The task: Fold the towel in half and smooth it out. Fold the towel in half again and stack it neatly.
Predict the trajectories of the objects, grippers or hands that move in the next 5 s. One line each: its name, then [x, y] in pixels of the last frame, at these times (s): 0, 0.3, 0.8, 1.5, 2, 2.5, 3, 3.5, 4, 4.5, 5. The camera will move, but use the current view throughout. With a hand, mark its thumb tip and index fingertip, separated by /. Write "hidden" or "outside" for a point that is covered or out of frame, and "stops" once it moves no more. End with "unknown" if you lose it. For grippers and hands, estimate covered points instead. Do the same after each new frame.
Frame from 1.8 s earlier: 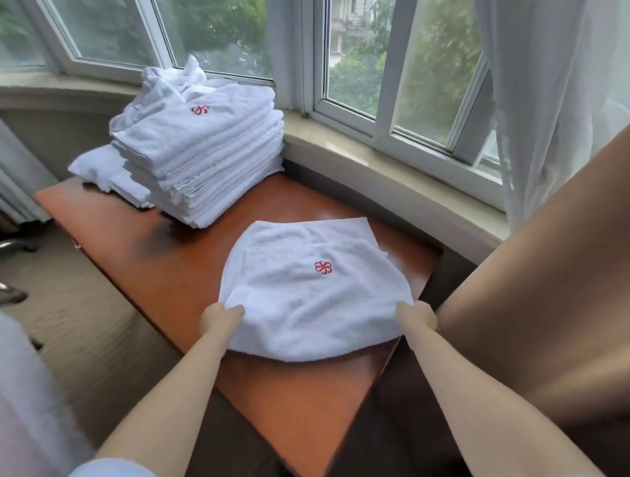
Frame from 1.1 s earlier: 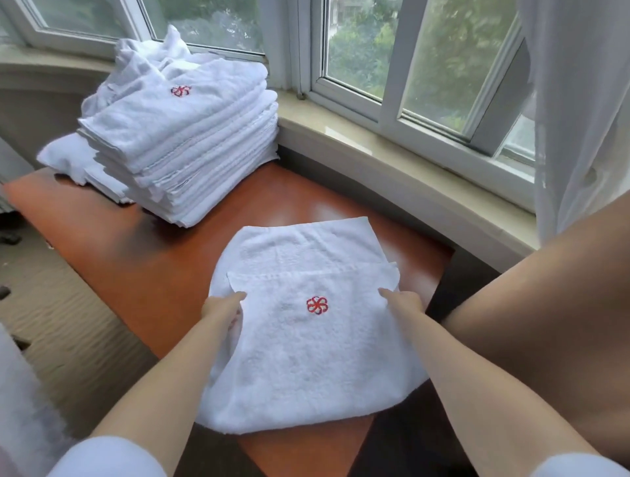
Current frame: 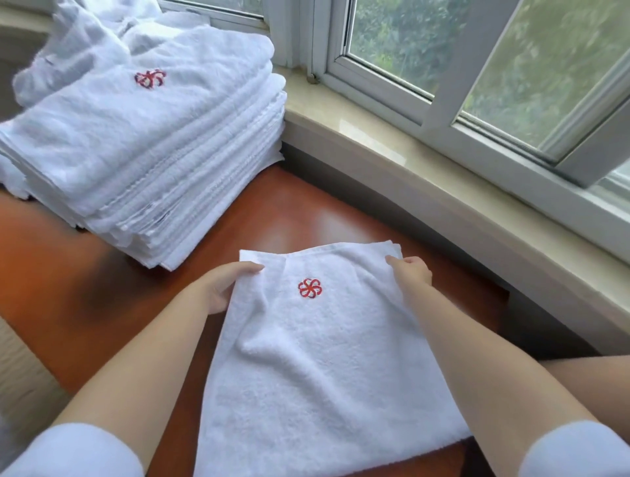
white towel with red flower logo: [325, 359] [323, 355] [322, 352] [328, 340] [387, 438] [339, 380] [333, 332] [359, 434] [326, 374] [341, 406] outside
left hand: [266, 271]/[272, 276] [265, 275]/[264, 280] [224, 261]/[216, 268] [151, 224]/[159, 246] outside [26, 251]/outside [90, 337]/[94, 317] [186, 420]/[181, 410] [223, 360]/[204, 362] [248, 398]/[233, 389] outside
right hand: [390, 257]/[398, 263] [393, 256]/[397, 254] [378, 240]/[380, 247] [483, 225]/[480, 229] outside [611, 218]/[629, 212] [562, 280]/[547, 263] [515, 362]/[501, 354] [422, 334]/[438, 328] [444, 360]/[448, 350] [504, 445]/[507, 437]

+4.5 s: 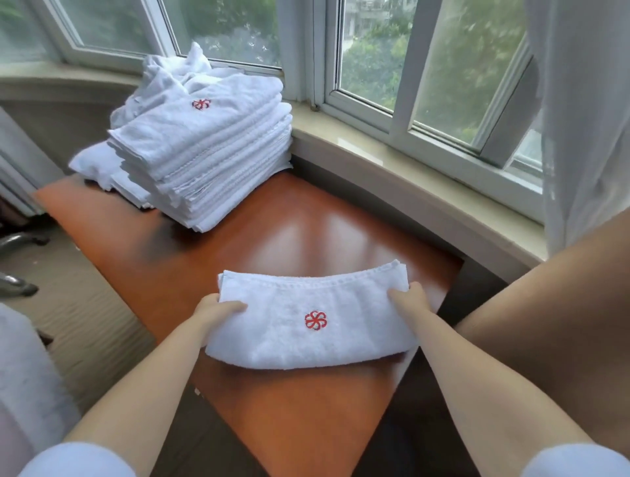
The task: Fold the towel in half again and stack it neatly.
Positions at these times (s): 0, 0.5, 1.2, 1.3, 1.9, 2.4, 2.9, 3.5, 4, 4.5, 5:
white towel with red flower logo: [313, 320] [322, 359] [227, 317] [211, 303] [172, 182] [115, 114] [98, 81] [71, 63] [84, 64] [114, 112] [146, 126]
left hand: [246, 303]/[237, 303] [248, 340]/[238, 336] [134, 262]/[120, 278] [123, 246]/[97, 267] [129, 122]/[127, 131] [118, 77]/[96, 77] [113, 48]/[93, 48] [106, 38]/[97, 38] [130, 61]/[127, 58] [164, 76]/[170, 79] [204, 89]/[198, 92]
right hand: [393, 291]/[401, 290] [408, 314]/[415, 315] [283, 251]/[288, 260] [259, 236]/[262, 247] [193, 122]/[187, 128] [137, 71]/[135, 79] [141, 46]/[139, 47] [103, 49]/[107, 46] [90, 48]/[107, 50] [102, 119]/[100, 115] [111, 130]/[118, 134]

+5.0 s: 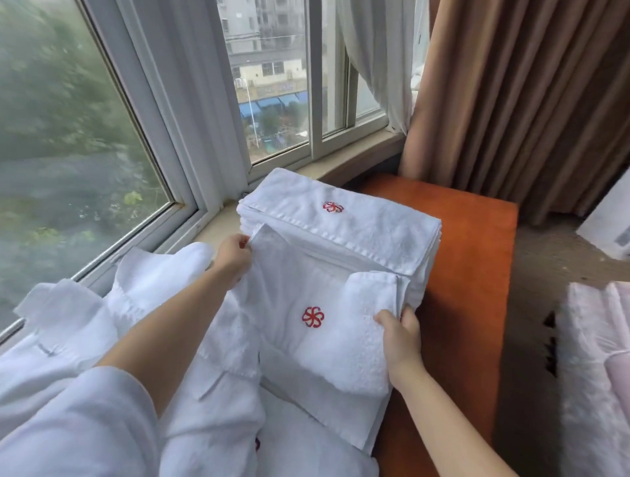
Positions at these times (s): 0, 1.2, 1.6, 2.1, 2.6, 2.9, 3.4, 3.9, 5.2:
white towel with red flower logo: [315, 317] [311, 347] [303, 350] [303, 344] [303, 346] [308, 346] [304, 348] [327, 361] [327, 361]
white towel with blue flower logo: [212, 393] [212, 393] [212, 393] [212, 393] [208, 378] [198, 381] [201, 375] [240, 354] [356, 403]
left hand: [244, 245]/[255, 248] [233, 274]/[235, 262] [261, 271]/[261, 268] [260, 296]/[255, 293] [232, 306]/[219, 308] [213, 295]/[216, 292] [228, 301]/[225, 276] [271, 263]/[275, 250] [424, 319]/[406, 318]
right hand: [376, 314]/[376, 306] [371, 369]/[382, 371] [307, 319]/[325, 304] [284, 301]/[285, 307] [276, 299]/[282, 301] [249, 310]/[249, 299] [257, 288]/[267, 294] [283, 279]/[285, 281] [512, 364]/[491, 362]

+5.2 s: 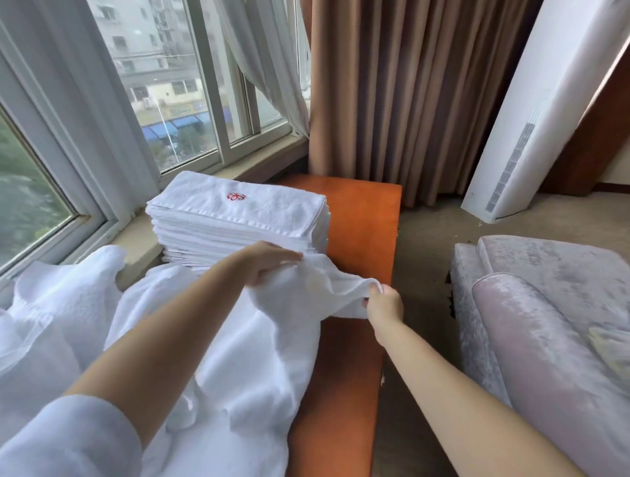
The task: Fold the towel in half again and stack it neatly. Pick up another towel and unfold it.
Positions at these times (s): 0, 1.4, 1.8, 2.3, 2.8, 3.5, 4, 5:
white towel with blue flower logo: [271, 344] [380, 275] [384, 226] [384, 215] [374, 186] [354, 182] [366, 189] [313, 189]
left hand: [304, 260]/[296, 265] [364, 247]/[364, 251] [358, 194]/[359, 198] [349, 190]/[350, 193] [348, 169]/[350, 173] [330, 165]/[329, 168] [354, 175]/[349, 178] [336, 196]/[335, 198]
right hand: [374, 284]/[364, 288] [416, 252]/[413, 250] [419, 217]/[416, 219] [424, 198]/[422, 201] [402, 164]/[399, 166] [368, 157]/[364, 157] [353, 161]/[354, 162] [331, 186]/[322, 191]

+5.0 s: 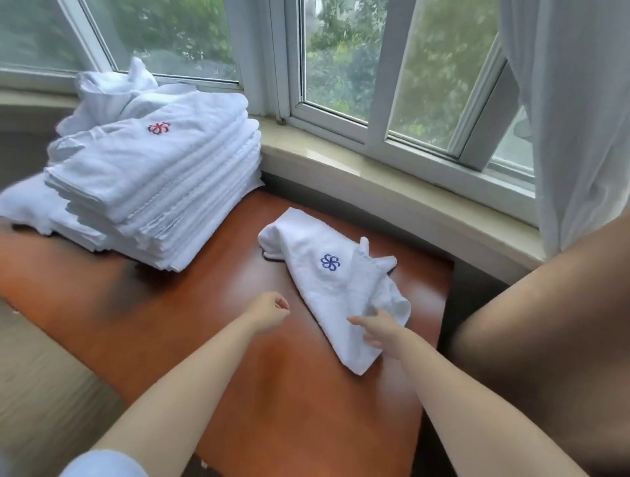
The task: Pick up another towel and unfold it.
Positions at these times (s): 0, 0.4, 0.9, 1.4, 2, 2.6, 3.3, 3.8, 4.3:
white towel with blue flower logo: [335, 280] [327, 265] [331, 284] [343, 260] [326, 272] [329, 360] [341, 379] [336, 405] [332, 398]
left hand: [286, 311]/[288, 311] [268, 284]/[271, 278] [265, 273]/[275, 262] [272, 253]/[261, 246] [241, 276]/[242, 274] [218, 440]/[217, 426] [198, 463]/[195, 444] [236, 444]/[208, 454] [225, 414]/[215, 417]
right hand: [345, 319]/[365, 315] [353, 277]/[345, 277] [342, 339]/[350, 336] [402, 297]/[428, 308] [412, 309]/[409, 306] [419, 390]/[425, 393] [477, 358]/[492, 377] [427, 384]/[433, 379] [420, 357]/[430, 360]

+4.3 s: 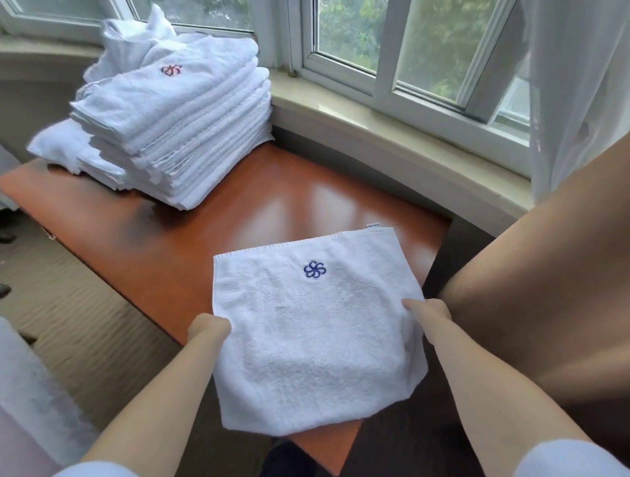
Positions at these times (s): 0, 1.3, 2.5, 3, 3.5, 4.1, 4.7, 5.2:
white towel with blue flower logo: [317, 328] [312, 300] [320, 306] [316, 296] [318, 305] [321, 312] [308, 314] [207, 261]
left hand: [221, 329]/[213, 332] [219, 300]/[215, 307] [215, 281]/[211, 285] [215, 278]/[214, 277] [213, 310]/[209, 293] [224, 304]/[220, 296] [223, 287]/[223, 288] [163, 199]/[164, 186]
right hand: [402, 300]/[414, 306] [401, 270]/[399, 277] [434, 289]/[432, 291] [426, 266]/[425, 267] [430, 282]/[428, 292] [432, 298]/[432, 300] [379, 271]/[392, 269] [282, 217]/[276, 228]

